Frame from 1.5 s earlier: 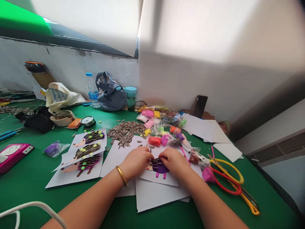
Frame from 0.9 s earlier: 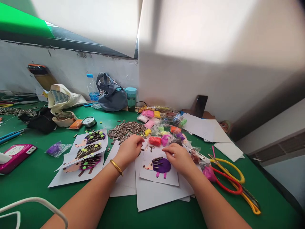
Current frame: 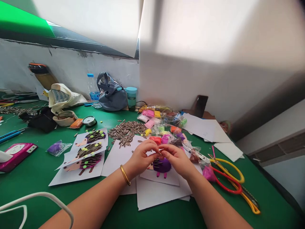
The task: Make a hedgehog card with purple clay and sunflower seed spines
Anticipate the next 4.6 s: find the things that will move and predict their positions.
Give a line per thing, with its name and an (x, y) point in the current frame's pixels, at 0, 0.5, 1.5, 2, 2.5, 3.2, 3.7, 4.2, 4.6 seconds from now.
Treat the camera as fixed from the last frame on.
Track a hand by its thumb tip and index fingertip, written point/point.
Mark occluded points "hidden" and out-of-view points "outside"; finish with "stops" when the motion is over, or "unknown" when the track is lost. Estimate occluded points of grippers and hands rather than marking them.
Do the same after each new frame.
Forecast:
striped sunflower seed: (159, 151) (161, 155) (160, 158) (159, 160) hidden hidden hidden hidden hidden
left hand: (160, 153)/(159, 153) (155, 154)/(157, 153) (149, 155)/(151, 157) unknown
right hand: (162, 152)/(158, 150) (165, 157)/(163, 156) (165, 160)/(161, 162) (165, 161)/(160, 163) (171, 148)/(168, 149) (169, 149)/(165, 150) (167, 150)/(163, 150) (164, 151)/(159, 146) (165, 151)/(160, 150)

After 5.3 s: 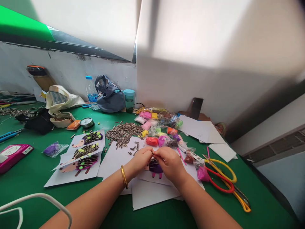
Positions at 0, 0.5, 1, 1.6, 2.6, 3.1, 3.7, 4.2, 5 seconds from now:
purple clay hedgehog card: (155, 167) (155, 167) (155, 167) (155, 167) (155, 166) (157, 150) (157, 159) (166, 158) (169, 158)
left hand: (151, 155)/(150, 158) (153, 154)/(153, 160) (152, 152)/(151, 159) (145, 149)/(147, 148) (144, 156)/(145, 151) (144, 145)/(145, 147) (146, 147)/(146, 145) (152, 145)/(150, 144) (153, 192)/(154, 180)
right hand: (156, 154)/(153, 156) (157, 154)/(153, 153) (158, 152)/(156, 154) (163, 149)/(162, 147) (169, 152)/(166, 153) (174, 148)/(171, 146) (174, 144)/(172, 144) (178, 142)/(176, 142) (181, 142)/(178, 141)

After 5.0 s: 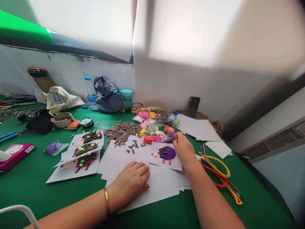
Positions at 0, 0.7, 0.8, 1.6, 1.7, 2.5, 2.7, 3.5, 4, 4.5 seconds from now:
purple clay hedgehog card: (165, 155) (161, 158) (161, 158) (154, 161) (155, 160) (152, 158) stops
left hand: (149, 187)/(151, 176) (150, 187)/(148, 173) (145, 181)/(143, 172) (145, 153)/(148, 153) (145, 153)/(149, 154) (144, 152)/(148, 151) (144, 153)/(148, 151) (144, 152)/(148, 151) (144, 152)/(148, 151) (138, 145)/(143, 142)
right hand: (177, 140)/(175, 139) (172, 143)/(170, 141) (172, 143)/(170, 142) (169, 143)/(166, 143) (169, 143)/(166, 143) (160, 154)/(157, 154) (160, 155)/(157, 155) (157, 156)/(155, 158) (159, 153)/(156, 154) (163, 152)/(158, 150)

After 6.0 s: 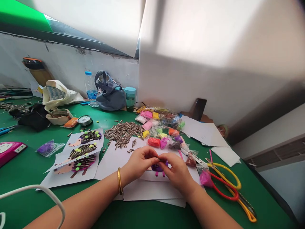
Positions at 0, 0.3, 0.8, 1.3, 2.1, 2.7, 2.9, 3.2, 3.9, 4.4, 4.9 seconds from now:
striped sunflower seed: (159, 159) (165, 152) (168, 149) (166, 151) (164, 158) (163, 155) (159, 155) (157, 156) (161, 155) (157, 156) hidden
left hand: (158, 159)/(157, 157) (151, 186)/(150, 173) (151, 172)/(146, 168) (151, 175)/(150, 171) (148, 178)/(154, 154) (147, 179)/(155, 156) (146, 179)/(155, 156) (147, 178)/(155, 157) (147, 179)/(154, 157) (147, 179)/(154, 158) (147, 180)/(151, 160)
right hand: (160, 162)/(157, 159) (169, 153)/(165, 153) (171, 151)/(169, 153) (169, 152)/(167, 153) (168, 159)/(164, 157) (167, 156)/(164, 156) (164, 157)/(161, 158) (163, 158)/(158, 157) (165, 157)/(162, 158) (163, 157)/(158, 157) (155, 157)/(150, 159)

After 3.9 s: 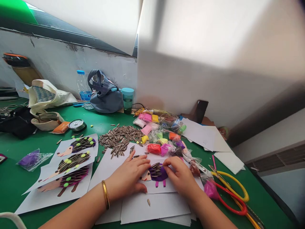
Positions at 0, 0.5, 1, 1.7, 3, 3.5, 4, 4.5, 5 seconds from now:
left hand: (147, 193)/(154, 167) (147, 194)/(154, 168) (148, 195)/(151, 171) stops
right hand: (166, 167)/(164, 168) (164, 167)/(159, 167) (156, 167)/(151, 170) (151, 169)/(149, 170) (156, 166)/(153, 168) stops

